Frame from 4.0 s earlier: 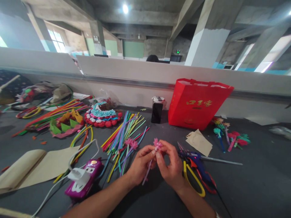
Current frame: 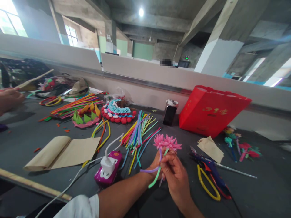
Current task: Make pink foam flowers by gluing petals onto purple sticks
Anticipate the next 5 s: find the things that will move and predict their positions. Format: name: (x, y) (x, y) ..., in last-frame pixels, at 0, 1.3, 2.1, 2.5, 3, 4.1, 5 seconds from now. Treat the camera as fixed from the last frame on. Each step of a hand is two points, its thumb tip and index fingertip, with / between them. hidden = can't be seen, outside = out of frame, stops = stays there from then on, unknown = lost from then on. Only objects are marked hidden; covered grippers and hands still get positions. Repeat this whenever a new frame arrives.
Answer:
pair of pink flowers with green and purple stems: (162, 153) (175, 153) (179, 155) stops
left hand: (172, 152)/(173, 154) (179, 153)/(171, 151) (182, 156)/(175, 153) stops
right hand: (163, 163)/(162, 166) (174, 160)/(175, 161) (186, 152)/(186, 148) (188, 151)/(187, 150) (187, 150)/(185, 147) outside (184, 150)/(185, 154)

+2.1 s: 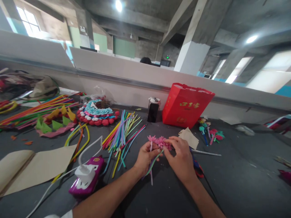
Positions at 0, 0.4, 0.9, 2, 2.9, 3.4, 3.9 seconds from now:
right hand: (166, 146)/(166, 143) (168, 145)/(167, 145) (167, 144)/(165, 142) (185, 212)/outside (165, 144)/(166, 148) (176, 150)/(176, 156) (182, 217)/(173, 198)

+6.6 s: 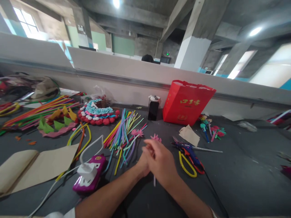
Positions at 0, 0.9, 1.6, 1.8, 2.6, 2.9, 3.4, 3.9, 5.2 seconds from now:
pink foam flower on pale lilac stick: (155, 151) (162, 154) (160, 154) (160, 154) (160, 154) (161, 155) (162, 154) (149, 145) (152, 147)
left hand: (161, 145)/(161, 150) (174, 157)/(167, 156) (172, 154)/(166, 152) (174, 156)/(166, 152) (173, 157)/(165, 152) (172, 158)/(166, 154) (167, 160)/(167, 156) (155, 140)/(154, 144) (158, 141)/(158, 142)
right hand: (146, 148)/(143, 143) (170, 154)/(168, 159) (173, 153)/(168, 155) (171, 156)/(169, 160) (173, 154)/(172, 158) (178, 156)/(178, 159) (147, 175)/(144, 167) (168, 196)/(171, 204) (192, 158)/(194, 153)

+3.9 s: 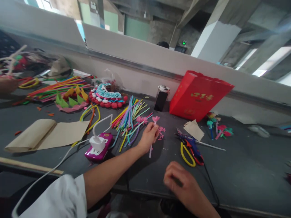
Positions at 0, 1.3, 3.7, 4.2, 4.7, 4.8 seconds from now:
pink foam flower on pale lilac stick: (154, 130) (157, 132) (166, 143) (166, 143) (163, 140) (162, 139)
blue hot glue gun: (191, 142) (190, 142) hidden hidden (201, 155) (201, 152)
left hand: (160, 126)/(158, 130) (163, 127)/(163, 129) (170, 138)/(169, 142) (170, 139)/(169, 143) (167, 135)/(167, 139) (166, 134)/(166, 138)
right hand: (166, 174)/(168, 181) (193, 148)/(196, 145) unknown

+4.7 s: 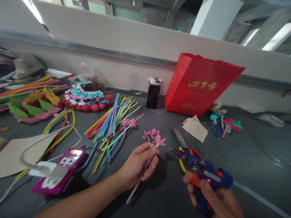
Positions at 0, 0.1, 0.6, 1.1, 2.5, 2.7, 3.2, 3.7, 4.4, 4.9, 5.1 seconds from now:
pink foam flower on pale lilac stick: (151, 156) (150, 154) (135, 137) (130, 138) (144, 156) (151, 160) (154, 164) (155, 167) (154, 169) (153, 166) (153, 164)
blue hot glue gun: (206, 171) (206, 166) (201, 163) (193, 163) hidden hidden hidden (203, 164) stops
small pink foam petal: hidden hidden (137, 166) (137, 166) (168, 157) (171, 156) (167, 156) (169, 154) (168, 154) (168, 153) (167, 151)
left hand: (157, 147)/(157, 153) (155, 145)/(156, 151) (139, 130)/(141, 132) (135, 131)/(135, 131) (153, 145)/(153, 149) (158, 150)/(159, 155) (161, 155)/(162, 161) (163, 158)/(164, 163) (164, 161)/(164, 166) (161, 158)/(162, 163) (159, 156)/(160, 160)
right hand: (199, 177)/(188, 179) (203, 175)/(192, 175) (198, 173)/(202, 181) (193, 168)/(194, 178) (174, 159)/(168, 157) (177, 158)/(173, 155) (174, 157)/(172, 157) (174, 155)/(173, 156) (173, 155)/(172, 158) (174, 154)/(175, 151) (180, 154)/(179, 153)

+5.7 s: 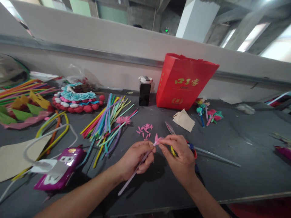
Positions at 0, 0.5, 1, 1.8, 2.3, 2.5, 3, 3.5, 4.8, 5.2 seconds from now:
pink foam flower on pale lilac stick: (148, 154) (147, 154) (130, 139) (133, 145) (145, 149) (148, 151) (150, 155) stops
small pink foam petal: hidden hidden hidden (148, 143) (160, 147) (162, 146) (161, 145) (162, 145) (161, 143) (162, 142)
left hand: (153, 146)/(154, 151) (154, 148)/(155, 153) (134, 129)/(135, 131) (138, 133)/(138, 135) (150, 140)/(151, 146) (154, 142)/(154, 148) (157, 146)/(156, 152) (158, 148)/(157, 153) (154, 146)/(155, 151) (154, 148)/(156, 153)
right hand: (163, 145)/(160, 142) (164, 143)/(162, 144) (161, 138)/(158, 136) (152, 145)/(149, 142) (165, 147)/(163, 147) (166, 147)/(166, 147) (166, 145)/(165, 146) (167, 145)/(165, 146) (168, 145)/(169, 140) (166, 146)/(165, 146)

